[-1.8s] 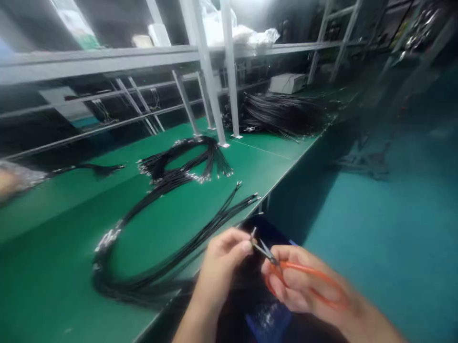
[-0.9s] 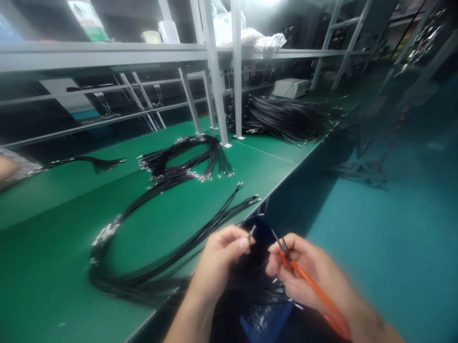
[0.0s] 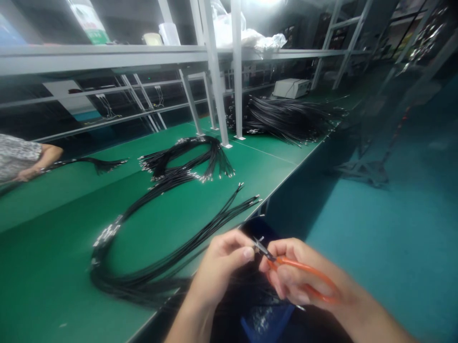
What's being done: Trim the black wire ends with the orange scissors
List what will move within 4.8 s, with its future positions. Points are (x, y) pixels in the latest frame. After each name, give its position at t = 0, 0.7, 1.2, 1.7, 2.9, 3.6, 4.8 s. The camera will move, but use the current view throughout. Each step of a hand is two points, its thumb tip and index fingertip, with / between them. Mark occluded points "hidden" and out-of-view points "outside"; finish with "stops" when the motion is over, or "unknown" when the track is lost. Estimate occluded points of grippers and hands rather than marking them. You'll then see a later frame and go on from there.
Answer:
orange-handled scissors: (293, 270) (299, 278) (305, 290) (312, 262) (307, 257) (303, 254) (292, 257)
black wire: hidden hidden hidden hidden (278, 252) (273, 252) (263, 248)
left hand: (255, 250)/(252, 255) (259, 251)/(254, 257) (256, 249)/(252, 252) (246, 240)/(251, 240) (277, 256)/(275, 263) (274, 259)/(277, 264) (263, 243)/(260, 251)
right hand: (274, 275)/(264, 270) (284, 286)/(270, 275) (270, 295)/(272, 280) (281, 250)/(284, 238) (282, 239)/(293, 230) (280, 242)/(287, 232) (270, 245)/(273, 236)

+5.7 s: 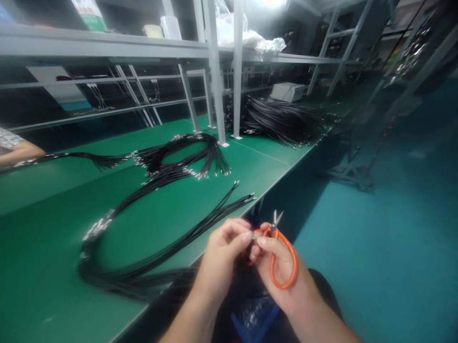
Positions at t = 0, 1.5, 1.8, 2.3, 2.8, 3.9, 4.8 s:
orange-handled scissors: (280, 251) (275, 247) (267, 255) (267, 254) (267, 282) (280, 279) (278, 279)
black wire: (253, 239) (246, 236) (246, 236) (241, 234) (241, 232) (246, 234) (250, 237)
left hand: (252, 235)/(250, 244) (246, 239)/(245, 247) (248, 241)/(245, 249) (242, 237)/(242, 244) (240, 238)/(242, 237) (246, 239)/(247, 238) (248, 241)/(250, 244)
right hand: (260, 238)/(264, 230) (255, 230)/(266, 223) (250, 236)/(258, 224) (261, 246)/(259, 236) (243, 282)/(247, 266) (252, 277)/(264, 270) (252, 269)/(261, 266)

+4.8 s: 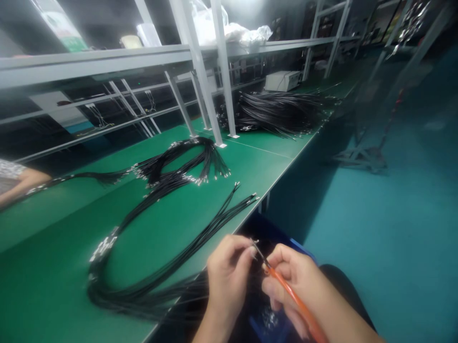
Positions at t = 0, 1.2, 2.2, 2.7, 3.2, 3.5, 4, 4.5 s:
orange-handled scissors: (288, 290) (307, 261) (316, 260) (318, 254) (319, 249) (317, 247) (324, 253) (316, 252)
black wire: hidden (217, 228) (285, 245) (287, 247) (289, 249) (283, 241) (291, 251) (277, 247)
left hand: (251, 249)/(254, 252) (216, 233)/(217, 233) (278, 250)/(287, 251) (304, 269)/(304, 259) (290, 257)/(293, 259) (280, 247)/(283, 251) (286, 262)/(292, 263) (282, 257)/(284, 257)
right hand: (258, 280)/(268, 276) (283, 242)/(291, 230) (292, 242)/(300, 228) unknown

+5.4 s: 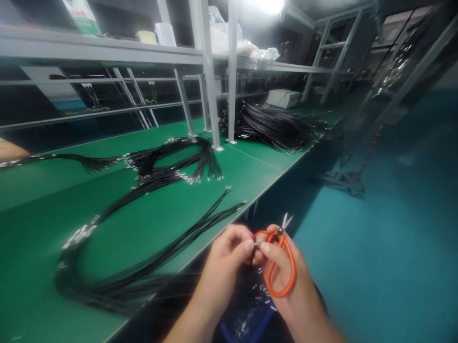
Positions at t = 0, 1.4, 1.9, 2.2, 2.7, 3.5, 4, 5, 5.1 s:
orange-handled scissors: (279, 255) (282, 247) (281, 257) (272, 259) (270, 283) (269, 282) (268, 288) (271, 290) (275, 287)
black wire: (255, 243) (251, 239) (247, 237) (249, 240) (240, 235) (245, 240) (242, 239) (249, 240) (250, 238)
left hand: (254, 240)/(252, 248) (253, 247)/(252, 252) (249, 242)/(246, 254) (251, 246)/(248, 256) (241, 239)/(241, 243) (245, 246)/(246, 247) (242, 244)/(243, 243) (245, 243)/(249, 244) (245, 242)/(250, 244)
right hand: (262, 241)/(268, 234) (263, 229)/(271, 224) (262, 237)/(273, 232) (255, 243)/(263, 236) (253, 276)/(257, 249) (240, 262)/(251, 263) (242, 285)/(255, 278) (251, 294)/(257, 279) (254, 285)/(264, 276)

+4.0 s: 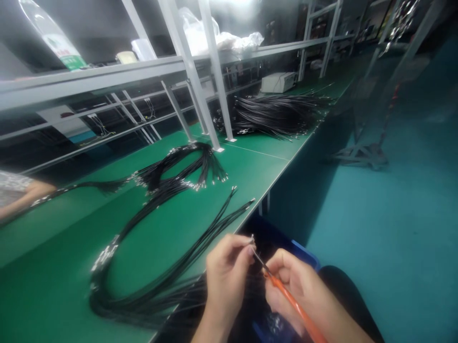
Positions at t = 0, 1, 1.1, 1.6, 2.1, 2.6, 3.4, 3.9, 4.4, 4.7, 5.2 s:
orange-handled scissors: (285, 292) (289, 292) (293, 289) (316, 267) (304, 259) (308, 254) (299, 252) (297, 253) (289, 258) (290, 258) (288, 255)
black wire: hidden hidden hidden (221, 226) (255, 222) (281, 253) (272, 247) (272, 248) (271, 247) (268, 247) (267, 244)
left hand: (251, 247)/(253, 246) (254, 245)/(259, 247) (255, 244)/(260, 246) (223, 234)/(225, 233) (242, 230)/(244, 221) (279, 255)/(274, 261) (273, 250)/(272, 256) (272, 254)/(274, 260) (271, 245)/(269, 253) (267, 244)/(266, 247) (261, 244)/(262, 235)
right hand: (256, 291)/(270, 282) (268, 299)/(273, 282) (270, 289)/(279, 277) (288, 249)/(292, 235) (280, 242)/(288, 234) (287, 235)/(299, 227) (281, 237)/(287, 227) (277, 238)/(287, 228) (270, 245)/(278, 234) (272, 244)/(278, 234) (273, 242)/(278, 232)

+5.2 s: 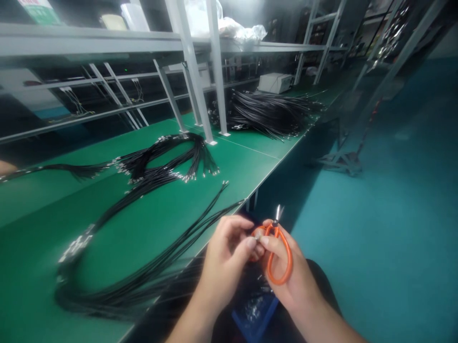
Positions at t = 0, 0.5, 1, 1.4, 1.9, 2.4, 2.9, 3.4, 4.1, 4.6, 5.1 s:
orange-handled scissors: (276, 248) (275, 243) (279, 239) (272, 243) (267, 250) (267, 273) (269, 278) (269, 275) (270, 278) (270, 278) (271, 258)
black wire: (256, 237) (252, 237) (249, 232) (247, 236) (244, 233) (238, 232) (243, 235) (247, 233) (246, 234) (246, 233) (253, 241)
left hand: (251, 237)/(252, 228) (248, 244)/(253, 237) (246, 238)/(246, 245) (249, 241)/(246, 247) (248, 241)/(245, 246) (238, 237)/(238, 238) (243, 241)/(243, 241) (246, 240)/(246, 241) (244, 240)/(246, 242) (244, 239)/(245, 239) (252, 246)/(256, 250)
right hand: (262, 236)/(267, 226) (261, 231)/(266, 223) (260, 222)/(270, 216) (253, 226)/(266, 220) (253, 239)/(260, 229) (256, 263)/(260, 242) (237, 266)/(242, 261) (241, 260)/(246, 262) (242, 266)/(249, 261) (248, 273)/(252, 267) (259, 238)/(263, 231)

